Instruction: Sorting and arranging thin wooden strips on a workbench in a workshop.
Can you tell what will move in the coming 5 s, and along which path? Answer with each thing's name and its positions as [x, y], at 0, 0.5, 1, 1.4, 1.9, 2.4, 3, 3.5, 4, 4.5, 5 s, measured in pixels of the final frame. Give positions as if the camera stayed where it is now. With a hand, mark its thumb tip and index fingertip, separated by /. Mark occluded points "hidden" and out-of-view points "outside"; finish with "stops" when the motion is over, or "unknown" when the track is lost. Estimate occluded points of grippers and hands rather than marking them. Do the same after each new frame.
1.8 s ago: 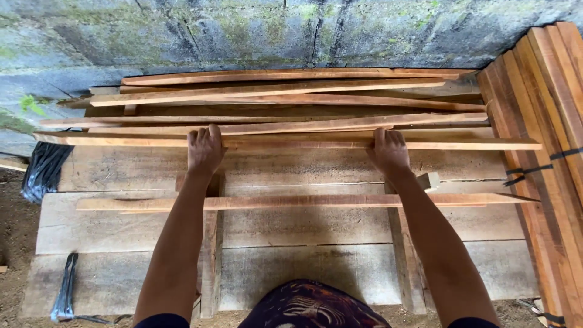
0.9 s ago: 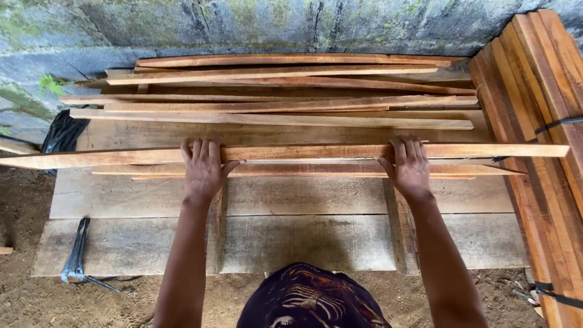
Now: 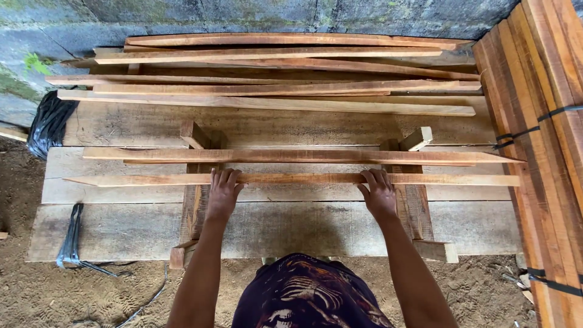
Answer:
orange wooden strip with a pointed end: [296, 179] [298, 173] [296, 164] stops
left hand: [247, 185]/[241, 172] [237, 180]/[238, 175] [236, 172]/[235, 170] [257, 175]/[256, 167] [269, 175]/[270, 148] [244, 175]/[241, 152] [253, 156]/[244, 153] [253, 154]/[247, 154] [253, 152]/[249, 151] [253, 147]/[248, 150] [258, 143]/[247, 146]
right hand: [357, 185]/[362, 173] [360, 178]/[362, 173] [361, 171]/[360, 167] [342, 172]/[347, 159] [328, 175]/[329, 155] [358, 180]/[362, 152] [347, 158]/[359, 153] [343, 154]/[359, 156] [342, 154]/[353, 152] [339, 153]/[350, 154] [339, 151]/[354, 153]

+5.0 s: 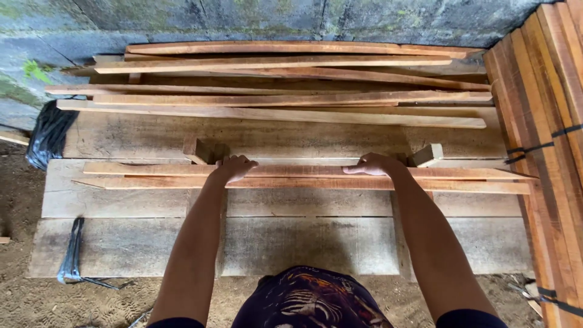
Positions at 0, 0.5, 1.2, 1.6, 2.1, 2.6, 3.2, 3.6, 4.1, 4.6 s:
orange-brown wooden strip with blunt ends: [291, 100] [291, 100] [288, 99] [294, 106] [305, 94] [300, 121] [305, 179] stops
left hand: [259, 164]/[248, 165] [242, 136]/[238, 139] [232, 117]/[228, 102] [233, 121]/[229, 110] [235, 110]/[225, 92] [230, 130]/[214, 109] [245, 191]/[234, 178] [245, 187]/[237, 174] [240, 187]/[235, 171] [236, 182]/[229, 172]
right hand: [342, 172]/[358, 172] [360, 132]/[363, 125] [344, 105]/[347, 89] [350, 111]/[356, 102] [371, 104]/[377, 86] [374, 132]/[392, 114] [366, 187]/[379, 172] [361, 184]/[373, 173] [366, 182]/[374, 173] [371, 186]/[376, 174]

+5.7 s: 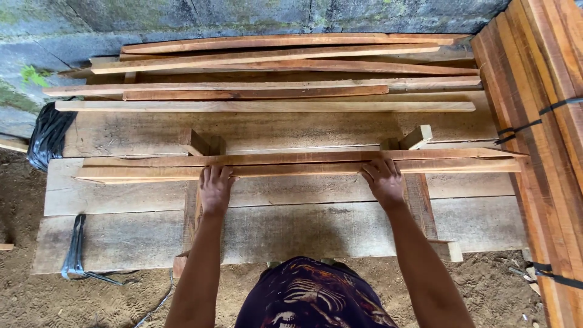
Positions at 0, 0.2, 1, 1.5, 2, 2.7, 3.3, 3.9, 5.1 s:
long pale pinkish wooden strip: [264, 86] [264, 86] [264, 86] [264, 86] [264, 86] [264, 86] [264, 86] [256, 85] [272, 63]
left hand: [236, 178]/[229, 172] [238, 175]/[229, 171] [283, 182]/[270, 156] [281, 183]/[270, 160] [265, 150]/[257, 158] [254, 131]/[252, 133] [232, 88]/[225, 80] [241, 101]/[231, 88] [233, 82]/[217, 63]
right hand: [359, 171]/[363, 166] [361, 170]/[365, 164] [315, 180]/[320, 157] [315, 181]/[321, 160] [316, 149]/[328, 153] [330, 122]/[334, 126] [317, 79]/[322, 69] [308, 94]/[314, 83] [358, 71]/[364, 57]

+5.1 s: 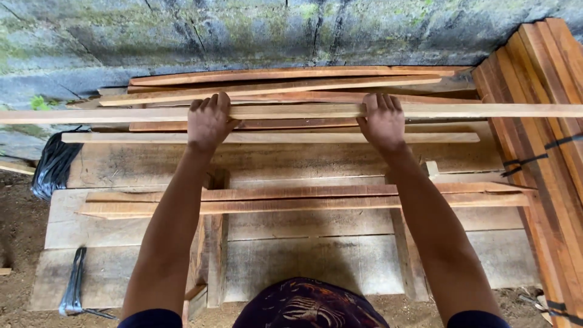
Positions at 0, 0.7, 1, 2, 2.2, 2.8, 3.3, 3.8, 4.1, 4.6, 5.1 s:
long pale pinkish wooden strip: [278, 111] [284, 189] [284, 208] [277, 234] [278, 234] [279, 226] [280, 230] [277, 231] [278, 224] [280, 225] [282, 222]
left hand: [238, 124]/[222, 107] [261, 194]/[247, 175] [256, 214]/[246, 198] [257, 241]/[250, 227] [256, 241]/[250, 226] [255, 232]/[253, 226] [249, 234]/[252, 225] [251, 230]/[250, 222] [245, 228]/[248, 224] [271, 225]/[270, 211] [278, 216]/[269, 194]
right hand: [362, 115]/[368, 103] [364, 189]/[376, 172] [359, 210]/[374, 192] [342, 238]/[350, 222] [342, 237]/[351, 221] [343, 228]/[349, 226] [352, 228]/[349, 225] [348, 230]/[349, 226] [350, 225]/[350, 224] [334, 228]/[336, 208] [323, 217]/[328, 193]

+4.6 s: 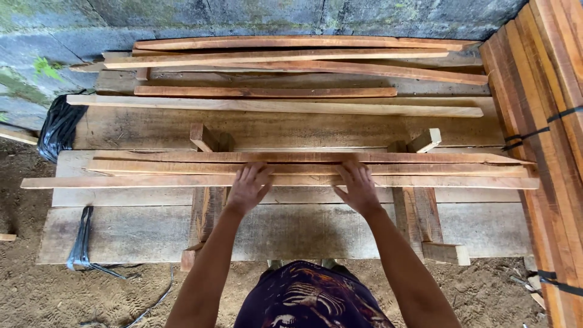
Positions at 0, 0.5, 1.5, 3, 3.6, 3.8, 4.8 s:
pale cream wooden strip: [275, 107] [275, 107] [275, 107] [271, 101] [278, 91] [279, 114] [276, 179]
left hand: [271, 183]/[271, 168] [279, 175]/[270, 154] [274, 148]/[267, 155] [238, 113]/[233, 100] [231, 107]/[225, 86] [232, 127]/[226, 107] [248, 192]/[237, 176]
right hand: [334, 187]/[336, 167] [323, 178]/[329, 154] [324, 146]/[333, 151] [335, 112]/[337, 98] [363, 105]/[368, 85] [369, 123]/[375, 103] [353, 189]/[355, 168]

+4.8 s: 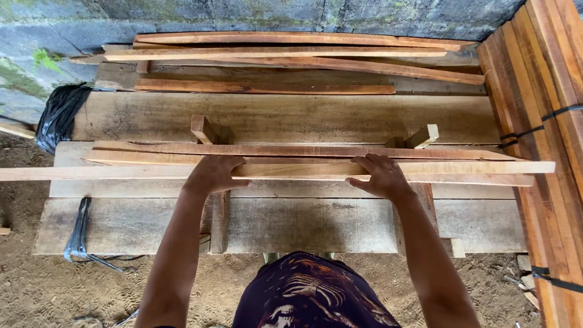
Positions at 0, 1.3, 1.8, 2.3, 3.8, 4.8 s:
long pale pinkish wooden strip: [281, 179] [281, 179] [281, 179] [281, 179] [272, 172] [281, 195]
pale cream wooden strip: [278, 170] [283, 177] [281, 177] [293, 178] [277, 166] [287, 190]
left hand: [250, 183]/[239, 168] [250, 186]/[251, 178] [292, 187]/[292, 148] [258, 192]/[258, 148] [259, 176]/[247, 170] [244, 190]/[243, 191]
right hand: [352, 182]/[355, 161] [350, 184]/[354, 180] [318, 188]/[315, 152] [340, 192]/[341, 148] [377, 167]/[381, 168] [393, 185]/[382, 194]

